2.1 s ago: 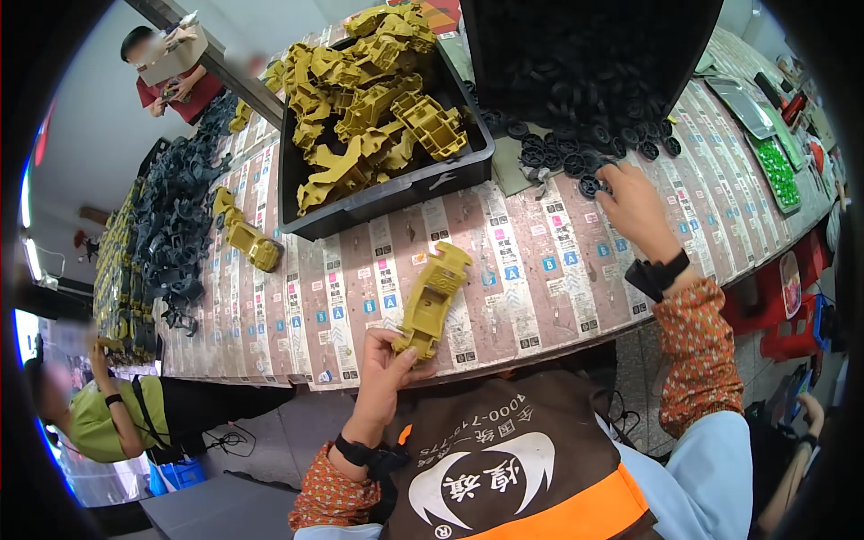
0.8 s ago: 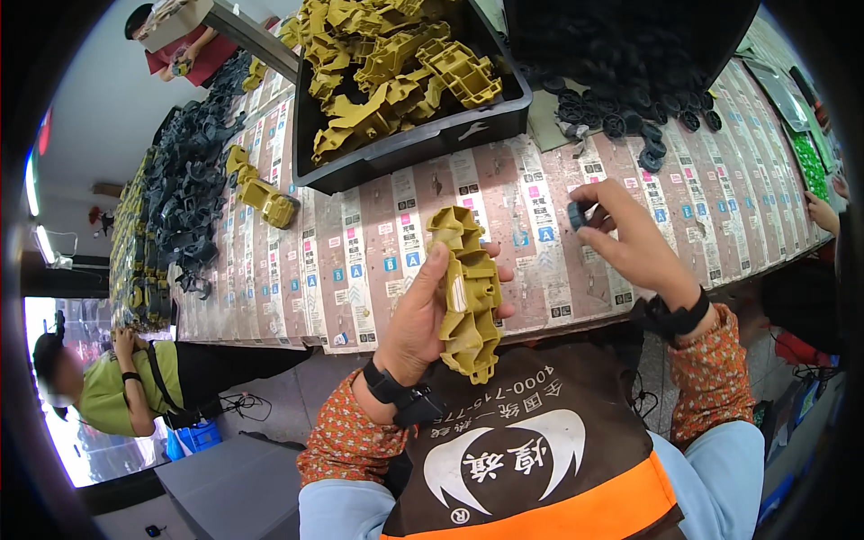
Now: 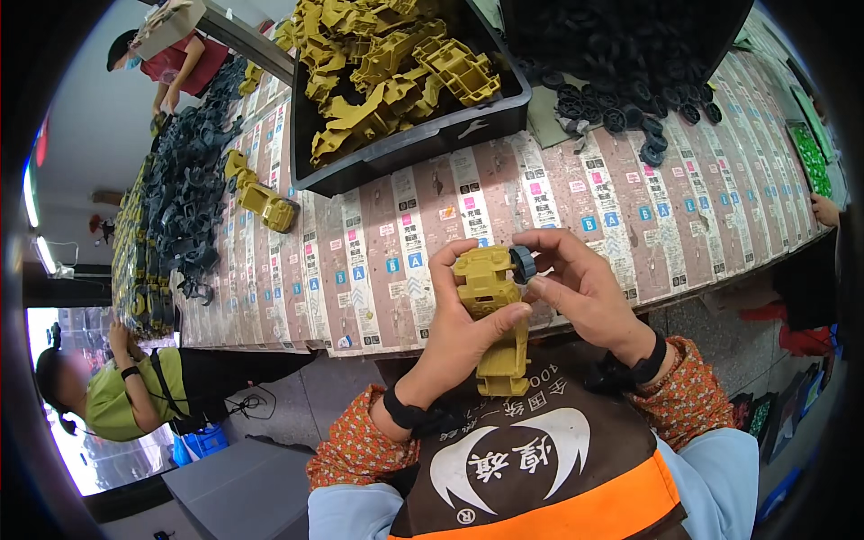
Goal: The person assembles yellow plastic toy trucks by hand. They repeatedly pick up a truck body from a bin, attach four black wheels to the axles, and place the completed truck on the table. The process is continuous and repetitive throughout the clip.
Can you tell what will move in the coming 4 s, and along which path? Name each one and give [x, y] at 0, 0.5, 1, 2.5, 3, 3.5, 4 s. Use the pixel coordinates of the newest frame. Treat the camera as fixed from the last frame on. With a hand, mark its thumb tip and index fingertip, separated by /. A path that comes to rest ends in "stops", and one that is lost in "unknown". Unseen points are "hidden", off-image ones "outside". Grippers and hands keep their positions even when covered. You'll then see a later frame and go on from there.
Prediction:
yellow toy truck body: [494, 317] [511, 320] [513, 288] [457, 252] [461, 251] [473, 256] [518, 285]
black toy wheel: [521, 263] [528, 273] [539, 230] [444, 186] [459, 191] [483, 201] hidden
left hand: [526, 308]/[473, 245] [531, 310]/[492, 246] [530, 274]/[497, 213] [468, 236]/[434, 203] [478, 242]/[426, 201] [490, 251]/[441, 203] [481, 266]/[488, 204]
right hand: [536, 283]/[519, 242] [548, 311]/[525, 249] [650, 138]/[654, 144] [532, 288]/[514, 255] [537, 317]/[514, 269] [541, 332]/[506, 284] [574, 273]/[555, 233]

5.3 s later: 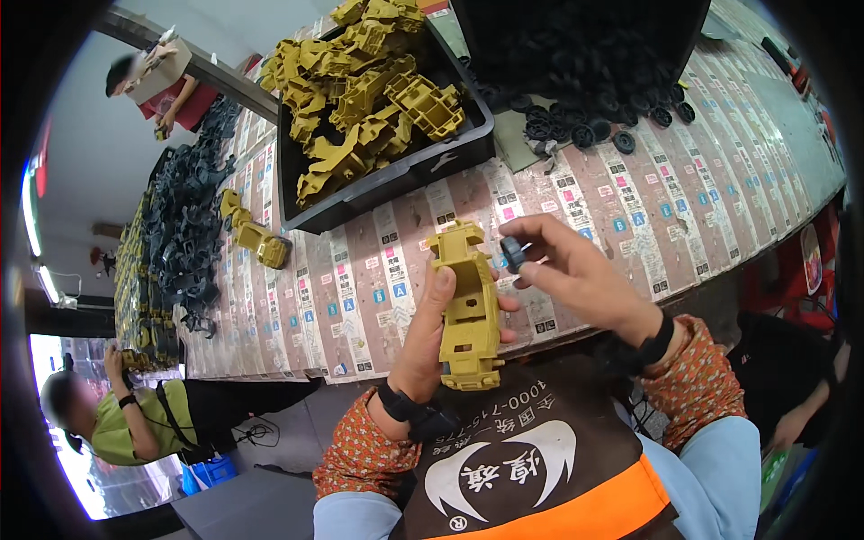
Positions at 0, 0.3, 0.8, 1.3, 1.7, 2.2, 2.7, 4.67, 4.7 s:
yellow toy truck body: [467, 308] [470, 317] [492, 319] [479, 317] [425, 283] [405, 277] [406, 281] [231, 178] [217, 159]
black toy wheel: [444, 367] [448, 391] [457, 386] [466, 381] hidden hidden hidden hidden hidden
black toy wheel: [512, 254] [500, 263] [507, 273] [491, 263] [423, 234] [382, 226] [385, 237] hidden hidden
black toy wheel: hidden hidden hidden hidden [545, 133] [474, 283] [472, 298] hidden hidden
left hand: [442, 269]/[473, 257] [446, 278]/[468, 259] [483, 294]/[464, 244] [470, 284]/[458, 246] [406, 266]/[426, 249] [395, 266]/[414, 247] [399, 274]/[413, 256] [211, 194]/[210, 200] [210, 190]/[211, 192]
right hand: [525, 272]/[505, 233] [513, 281]/[497, 241] [532, 301]/[512, 265] [529, 247]/[503, 244] [550, 128]/[546, 113] [486, 288]/[475, 270] [479, 305]/[476, 291] [597, 301]/[582, 290] [604, 303]/[589, 292]

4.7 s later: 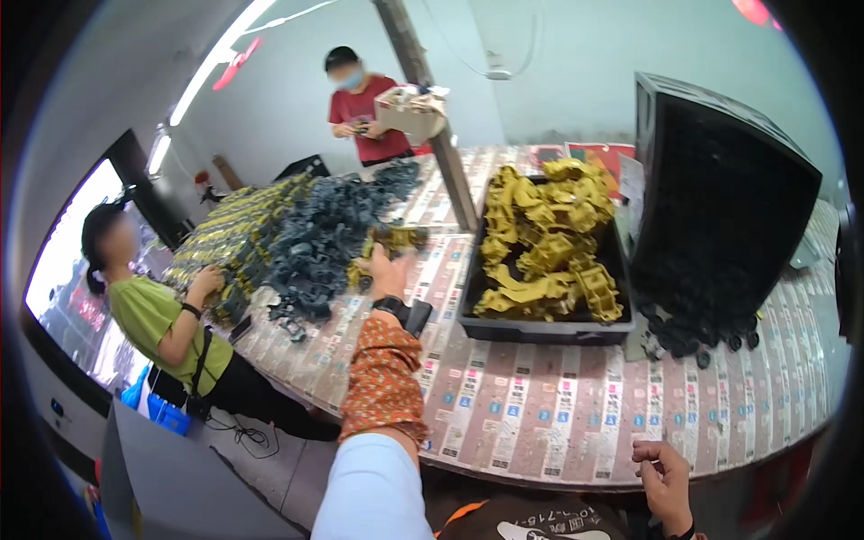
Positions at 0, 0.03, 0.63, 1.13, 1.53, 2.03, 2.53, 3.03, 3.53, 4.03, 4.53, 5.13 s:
yellow toy truck body: [396, 240] [396, 217] [396, 217] [396, 217] [396, 217] [396, 217] [396, 217] [396, 217] [396, 217] [396, 217] [396, 217] hidden
yellow toy truck body: [524, 290] [524, 290] [546, 283] [562, 414] [551, 425] [564, 415] [546, 423] [557, 455] [558, 458] [564, 462] [557, 443] [538, 413]
black toy wheel: hidden hidden hidden hidden [665, 381] [663, 386] [602, 430] [586, 429] [582, 435] [579, 440] [574, 413] [544, 375]
left hand: [380, 243]/[370, 245] [382, 239]/[376, 239] [535, 293]/[533, 263] [549, 438]/[574, 453] [548, 448]/[577, 434] [565, 419]/[538, 372] [545, 422]/[559, 397] [563, 439]/[558, 417] [563, 447]/[557, 420] [570, 454]/[560, 420] [559, 420]/[555, 408] [534, 393]/[542, 391]
right hand: [645, 464]/[638, 454] [649, 466]/[642, 456] [657, 454]/[653, 443] [673, 351]/[677, 335] [674, 385]/[671, 363] [670, 395]/[669, 369] [606, 446]/[603, 418] [589, 445]/[588, 413] [584, 449]/[586, 418] [583, 473]/[586, 426] [669, 342]/[665, 331] [667, 354]/[666, 336]

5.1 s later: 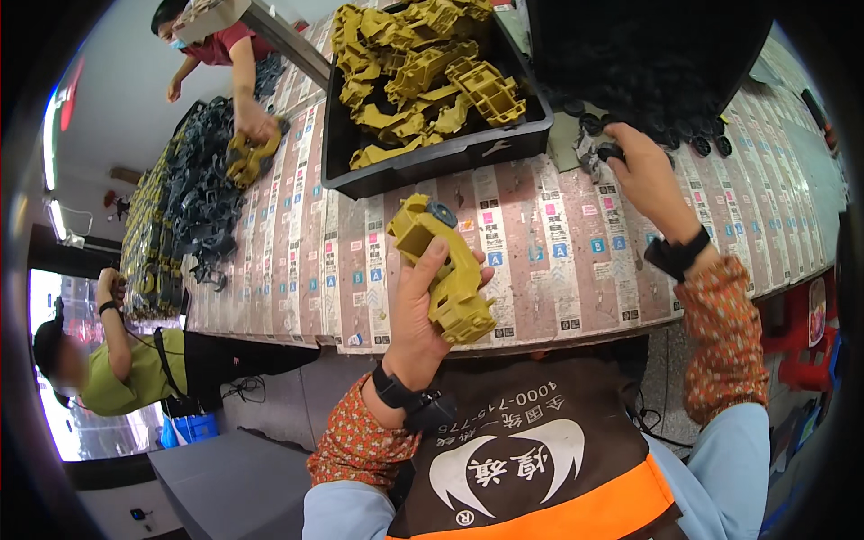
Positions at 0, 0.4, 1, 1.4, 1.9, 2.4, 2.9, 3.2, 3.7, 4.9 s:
yellow toy truck body: [441, 270] [443, 259] [454, 264] [495, 276] [518, 234] [478, 261] [501, 276] [508, 284] [523, 289] [484, 269]
black toy wheel: [441, 215] [436, 203] [459, 228] hidden hidden hidden hidden [477, 238] [499, 255] hidden
black toy wheel: [610, 153] [514, 281] [505, 298] hidden hidden hidden hidden hidden hidden hidden
black toy wheel: [664, 162] [664, 162] [664, 162] [664, 162] [664, 162] [662, 160] [557, 228] [547, 225] [553, 252] [496, 202]
left hand: [434, 243]/[449, 235] [452, 240]/[444, 224] [473, 259]/[414, 221] [518, 285]/[488, 214] [478, 259]/[474, 207] [477, 236]/[484, 221] [505, 250]/[511, 238] [529, 273]/[478, 200] [542, 290]/[496, 206] [477, 235]/[492, 233]
right hand: [615, 156]/[607, 134] [522, 296]/[521, 268] [530, 332]/[504, 286] [571, 249]/[563, 198] [584, 255]/[569, 256] [665, 168]/[661, 146] [563, 254]/[554, 206] [550, 249]/[542, 202] [571, 295]/[553, 222] [565, 295]/[555, 254]

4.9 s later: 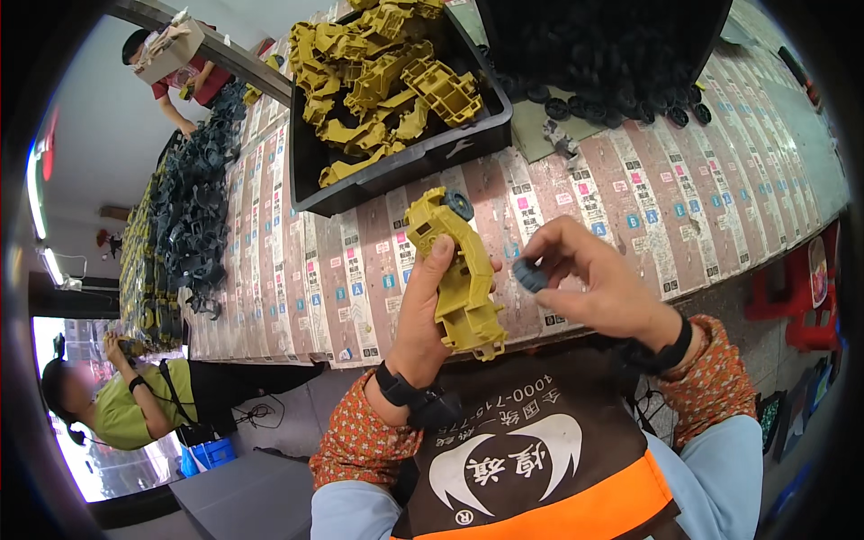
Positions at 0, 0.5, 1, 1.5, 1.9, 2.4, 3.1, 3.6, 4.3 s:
yellow toy truck body: [456, 274] [441, 271] [444, 274] [430, 272] [330, 302] [262, 159] stops
black toy wheel: [459, 205] [428, 204] [435, 216] [419, 220] hidden hidden hidden hidden hidden
black toy wheel: [529, 275] [503, 294] [503, 296] hidden hidden hidden hidden hidden hidden
left hand: [444, 241]/[462, 236] [439, 246]/[428, 227] [454, 257]/[421, 223] [442, 256]/[390, 224] [320, 281]/[337, 279] [217, 199]/[210, 205] [147, 331]/[130, 280] [437, 349]/[456, 309] outside
right hand: [542, 292]/[528, 251] [515, 317]/[500, 272] [517, 321]/[498, 280] [520, 352]/[481, 279] [540, 293]/[519, 279] [579, 303]/[562, 285] [565, 35]/outside [553, 45]/[552, 21] [578, 150]/[553, 121]

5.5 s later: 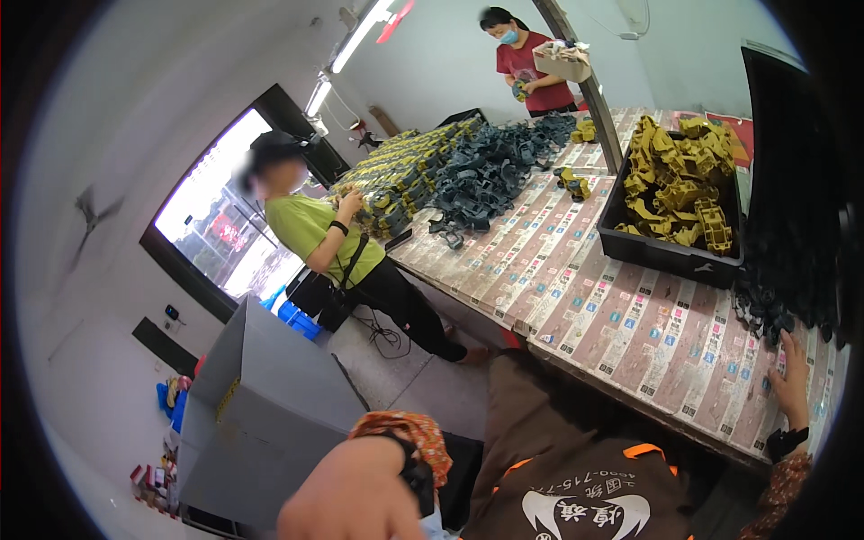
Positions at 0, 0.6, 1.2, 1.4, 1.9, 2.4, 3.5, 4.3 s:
yellow toy truck body: [713, 225] [713, 225] [713, 225] [713, 225] [725, 222] [712, 318] [652, 363] [663, 374]
black toy wheel: hidden hidden [736, 368] [731, 359] [731, 359] hidden [688, 346] [689, 355]
left hand: outside [715, 384]/[717, 394] [690, 349]/[697, 352] [681, 340]/[687, 344] [675, 344]/[683, 344] [687, 340]/[729, 276] [665, 327]/[671, 333] [678, 357]/[678, 336]
right hand: [777, 377]/[786, 333] [779, 352]/[778, 333] [734, 369]/[736, 357] [746, 350]/[749, 332] [724, 238]/[738, 219] [729, 305]/[733, 281] [685, 362]/[693, 336] [687, 385]/[694, 345]

